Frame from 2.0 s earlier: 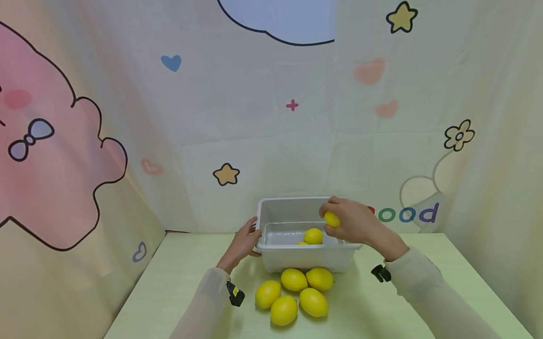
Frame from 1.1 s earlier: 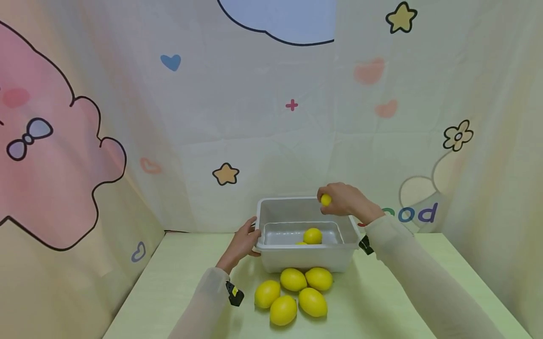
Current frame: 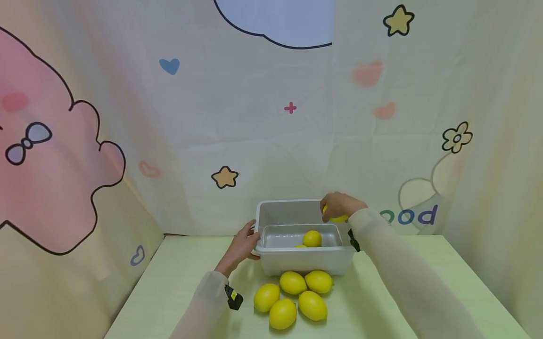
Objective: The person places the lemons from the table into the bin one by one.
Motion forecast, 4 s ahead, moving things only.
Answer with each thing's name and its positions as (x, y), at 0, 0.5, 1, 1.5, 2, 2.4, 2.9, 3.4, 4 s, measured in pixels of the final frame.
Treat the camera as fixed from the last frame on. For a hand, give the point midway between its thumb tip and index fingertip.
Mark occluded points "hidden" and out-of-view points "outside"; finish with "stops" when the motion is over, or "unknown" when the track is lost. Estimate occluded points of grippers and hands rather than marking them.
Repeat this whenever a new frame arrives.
yellow lemon: (335, 215) (332, 233) hidden hidden hidden hidden hidden hidden hidden
right hand: (322, 214) (322, 216) (321, 214) (312, 214) (307, 219) (306, 227) (305, 236) (307, 253) (306, 274)

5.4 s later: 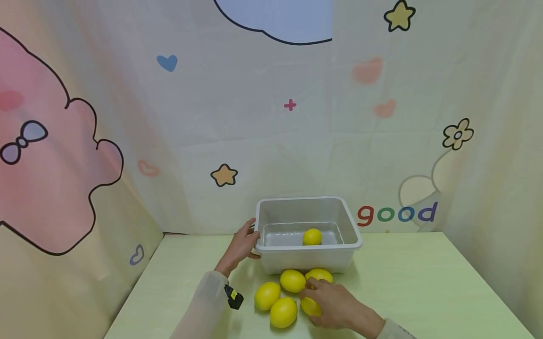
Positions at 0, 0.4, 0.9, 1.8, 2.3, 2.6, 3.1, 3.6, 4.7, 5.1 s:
yellow lemon: (313, 304) (313, 310) (313, 315) (314, 317) (316, 313) (317, 308) (318, 300) (319, 279) (324, 244) (327, 229)
right hand: (305, 300) (304, 305) (303, 312) (304, 313) (307, 307) (307, 301) (307, 293) (310, 273) (314, 240) (318, 228)

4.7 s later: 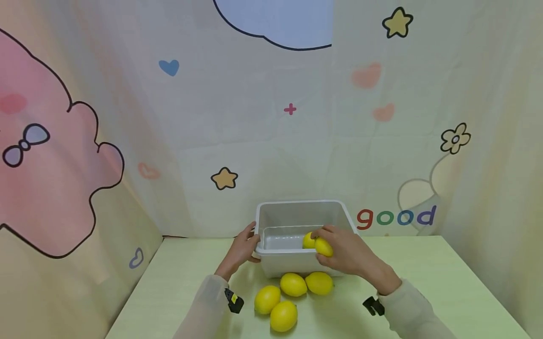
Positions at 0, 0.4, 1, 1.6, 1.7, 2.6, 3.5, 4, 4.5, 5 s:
yellow lemon: (324, 247) (327, 232) (325, 221) (325, 217) (324, 214) (328, 209) (333, 219) (334, 228) (330, 245) (330, 245)
right hand: (314, 243) (318, 231) (317, 221) (317, 216) (317, 215) (321, 212) (320, 217) (322, 220) stops

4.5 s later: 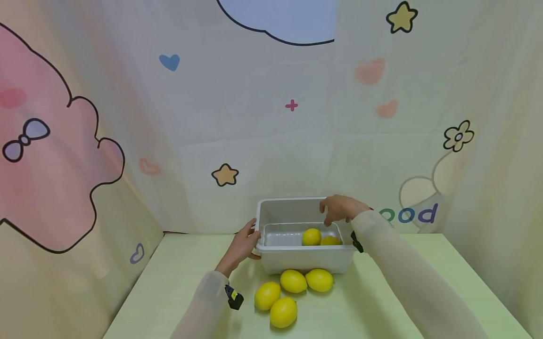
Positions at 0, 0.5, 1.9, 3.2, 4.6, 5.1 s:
left hand: (262, 221) (262, 221) (262, 220) (262, 224) (280, 258) (289, 282)
right hand: (322, 216) (325, 215) (351, 216) stops

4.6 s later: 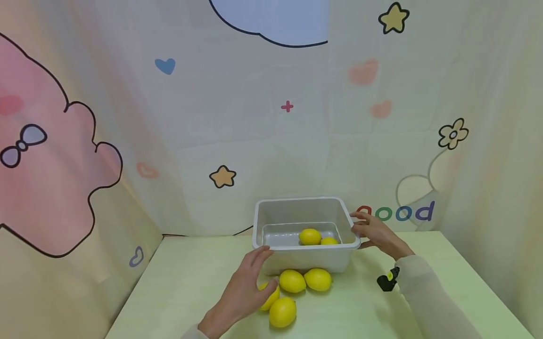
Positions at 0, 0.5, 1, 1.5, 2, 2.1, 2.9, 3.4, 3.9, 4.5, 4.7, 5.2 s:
yellow lemon: (283, 313) (283, 313) (283, 313) (285, 314) (287, 322) (287, 323) (286, 326) (286, 324) (285, 304) (281, 291) (282, 283) (279, 263)
left hand: (278, 258) (287, 282) (295, 296) (296, 305) (299, 314) (299, 317) (298, 323) (298, 320) (296, 297) (292, 285) (293, 276) (290, 257)

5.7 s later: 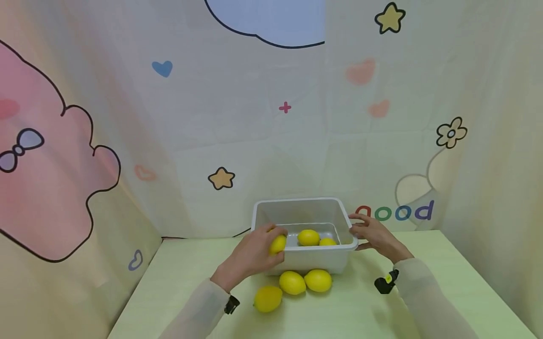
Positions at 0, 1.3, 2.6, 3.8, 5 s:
yellow lemon: (277, 244) (280, 211) (275, 222) (278, 243) (278, 243)
left hand: (287, 239) (289, 212) (287, 220) (288, 218) (288, 226)

